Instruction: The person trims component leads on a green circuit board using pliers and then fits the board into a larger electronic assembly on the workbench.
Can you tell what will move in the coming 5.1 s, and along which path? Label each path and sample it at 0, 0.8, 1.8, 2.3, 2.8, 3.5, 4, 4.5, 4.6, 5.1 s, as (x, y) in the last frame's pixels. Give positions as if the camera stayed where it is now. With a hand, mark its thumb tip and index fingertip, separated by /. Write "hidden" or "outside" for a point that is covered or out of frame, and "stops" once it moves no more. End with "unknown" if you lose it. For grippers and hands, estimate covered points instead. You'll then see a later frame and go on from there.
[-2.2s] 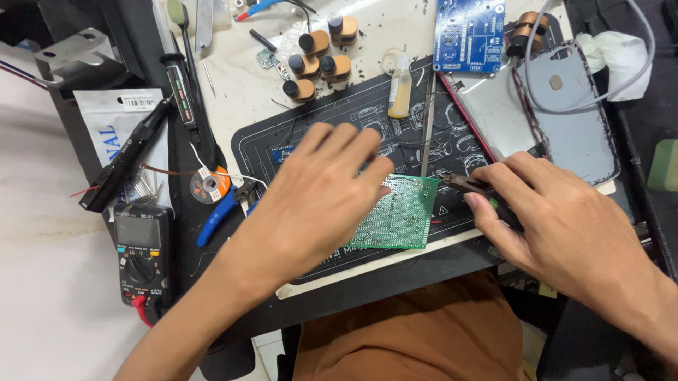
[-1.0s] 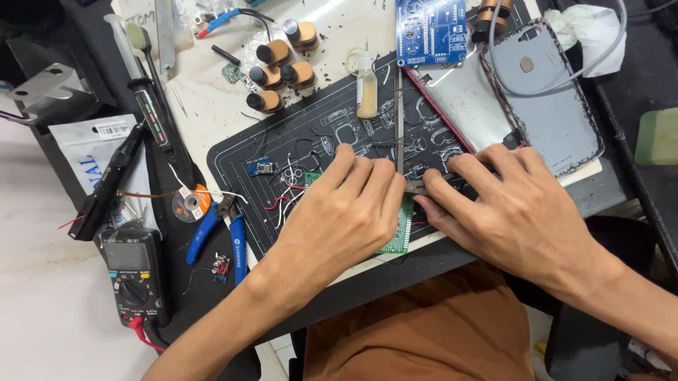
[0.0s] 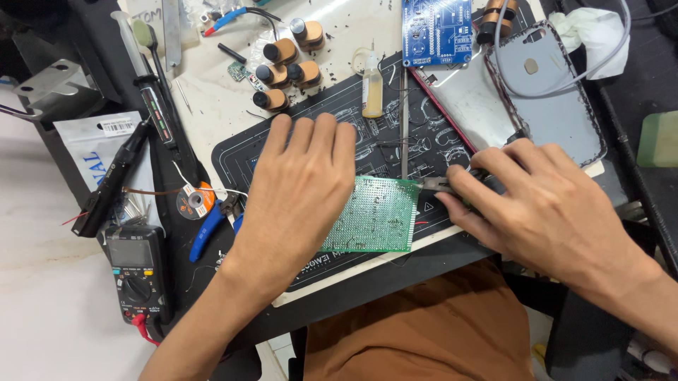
green perforated circuit board: (371, 215) (371, 216) (383, 223) (402, 204) (412, 210) (379, 208) stops
cutting pliers with dark grey and green handles: (443, 184) (436, 188) (428, 212) (460, 238) (444, 238) (433, 190) (428, 189) stops
left hand: (322, 160)/(331, 148) (366, 255)/(358, 172) (344, 243)/(362, 189) (382, 256)/(372, 213) (392, 255)/(384, 208) (380, 253)/(371, 153) (382, 251)/(368, 156) stops
right hand: (451, 207)/(460, 172) (450, 213)/(452, 178) (418, 222)/(427, 196) (439, 240)/(455, 219) (442, 254)/(469, 247) (437, 208)/(451, 178) (432, 208)/(445, 181) (429, 206)/(442, 180) stops

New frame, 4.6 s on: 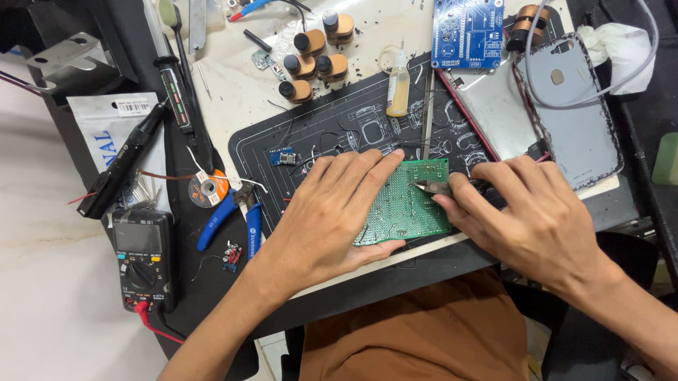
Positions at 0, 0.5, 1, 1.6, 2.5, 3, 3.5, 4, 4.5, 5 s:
green perforated circuit board: (396, 203) (398, 202) (398, 203) (399, 203) (423, 191) (422, 191) (425, 192) (415, 184) (399, 186) (402, 191)
cutting pliers with dark grey and green handles: (444, 189) (443, 189) (442, 188) (442, 191) (459, 225) (457, 221) (457, 215) (476, 182) (485, 200) (464, 221)
left hand: (401, 247)/(395, 153) (402, 246)/(398, 154) (401, 246)/(397, 155) (400, 246)/(399, 157) (386, 212)/(398, 223) (391, 217)/(399, 222) (398, 223)/(404, 225) (406, 224)/(390, 194) (402, 234)/(366, 178) (406, 235)/(371, 192)
right hand: (446, 207)/(461, 182) (443, 206)/(458, 184) (443, 204)/(458, 180) (443, 210)/(459, 190) (476, 225)/(453, 239) (472, 224)/(454, 233) (470, 218)/(453, 231) (491, 198)/(482, 218) (487, 221)/(493, 197) (475, 234)/(469, 225)

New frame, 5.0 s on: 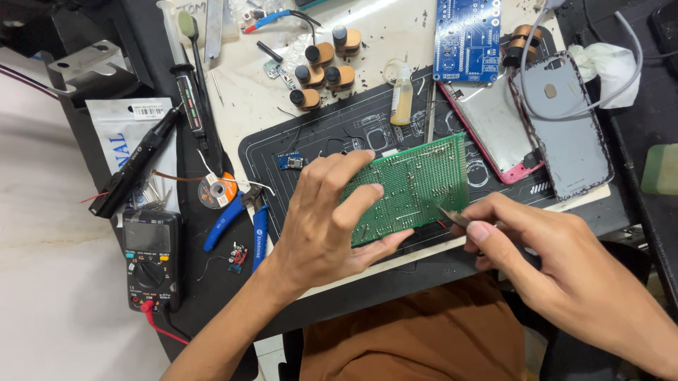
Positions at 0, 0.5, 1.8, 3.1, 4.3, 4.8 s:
green perforated circuit board: (405, 190) (400, 195) (405, 235) (423, 208) (420, 219) (422, 220)
cutting pliers with dark grey and green handles: (463, 221) (459, 229) (427, 257) (425, 252) (414, 252) (417, 252)
left hand: (407, 234)/(377, 190) (408, 243)/(376, 183) (400, 280)/(408, 193) (412, 269)/(418, 202) stops
right hand: (474, 233)/(467, 226) (465, 252)/(482, 223) (454, 277)/(438, 241) (431, 268)/(440, 239) (434, 272)/(430, 240) (425, 272)/(434, 244)

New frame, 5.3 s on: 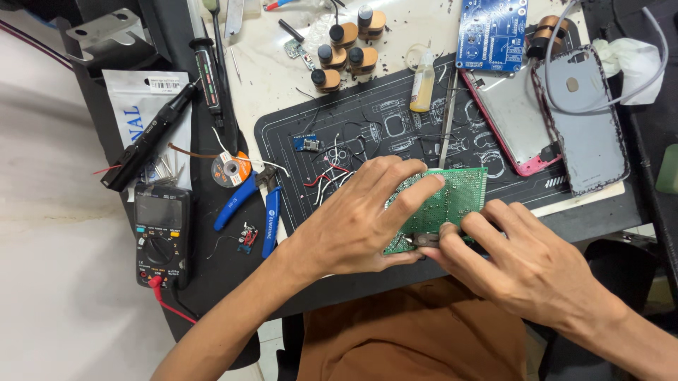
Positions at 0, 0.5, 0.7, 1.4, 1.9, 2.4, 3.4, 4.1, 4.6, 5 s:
green perforated circuit board: (436, 208) (435, 209) (436, 204) (436, 203) (428, 177) (424, 167) (450, 188) (444, 181) (444, 184) (448, 187)
cutting pliers with dark grey and green handles: (430, 240) (429, 239) (431, 236) (432, 236) (449, 211) (440, 246) (455, 237) (470, 250) (475, 254) (472, 244)
left hand: (420, 261)/(436, 180) (425, 258)/(434, 176) (423, 254)/(435, 178) (424, 255)/(435, 178) (429, 214)/(420, 165) (419, 198)/(431, 183) (428, 212)/(441, 233) (421, 210)/(443, 206) (424, 215)/(444, 216) (432, 214)/(449, 221)
right hand: (435, 257)/(451, 234) (432, 257)/(455, 241) (438, 249)/(450, 224) (435, 251)/(459, 241) (459, 234)/(451, 193) (452, 244)/(439, 256) (441, 236)/(447, 254) (446, 249)/(451, 232) (438, 250)/(452, 261) (441, 245)/(439, 242)

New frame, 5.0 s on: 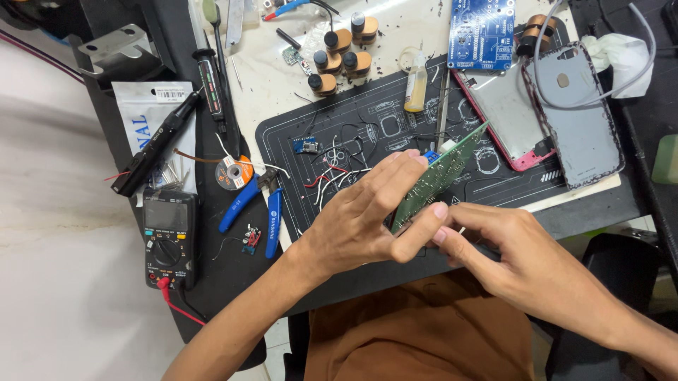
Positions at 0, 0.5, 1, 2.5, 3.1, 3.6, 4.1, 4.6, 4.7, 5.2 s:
green perforated circuit board: (439, 178) (439, 177) (424, 165) (427, 163) (420, 161) (436, 163) (440, 175) (442, 183) (441, 181) (435, 169)
cutting pliers with dark grey and green handles: (466, 235) (466, 236) (460, 237) (427, 212) (483, 168) (453, 212) (451, 213) (475, 218) (476, 218) (471, 227)
left hand: (425, 206)/(439, 209) (425, 206)/(440, 210) (427, 206)/(411, 163) (426, 208)/(409, 151) (423, 210)/(401, 138) (421, 205)/(426, 185) (419, 205)/(436, 200) (421, 201)/(441, 216) (425, 206)/(440, 210) (417, 197)/(430, 191)
right hand: (435, 237)/(435, 234) (435, 237)/(431, 226) (439, 241)/(440, 226) (431, 225)/(442, 212) (480, 188)/(500, 159) (447, 216)/(445, 233) (451, 219)/(455, 239) (451, 220)/(469, 246) (452, 217)/(461, 239) (456, 231)/(463, 232)

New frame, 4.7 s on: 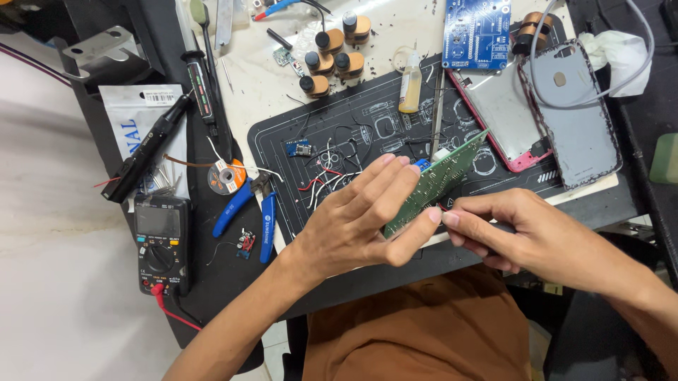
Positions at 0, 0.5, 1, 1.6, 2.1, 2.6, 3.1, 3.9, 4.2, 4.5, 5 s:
green perforated circuit board: (434, 184) (428, 172) (408, 155) (413, 163) (414, 167) (405, 158) (414, 164) stops
cutting pliers with dark grey and green handles: (471, 220) (466, 229) (457, 234) (448, 234) (450, 231) (456, 237) (448, 237) (453, 232) (449, 240) stops
left hand: (419, 210)/(433, 215) (411, 200)/(423, 196) (408, 195)/(395, 179) (400, 196)/(402, 210) (400, 200)/(406, 216) (399, 198)/(389, 204) (402, 195)/(400, 217) (403, 197)/(400, 204) (413, 203)/(392, 205) (407, 201)/(390, 203) (406, 206)/(391, 215)
right hand: (447, 220)/(457, 241) (451, 234)/(459, 234) (459, 200)/(438, 242) (455, 208)/(435, 245) (450, 205)/(448, 248) (463, 209)/(447, 252) (454, 210)/(434, 247) (451, 203)/(452, 245) (457, 212)/(434, 250) stops

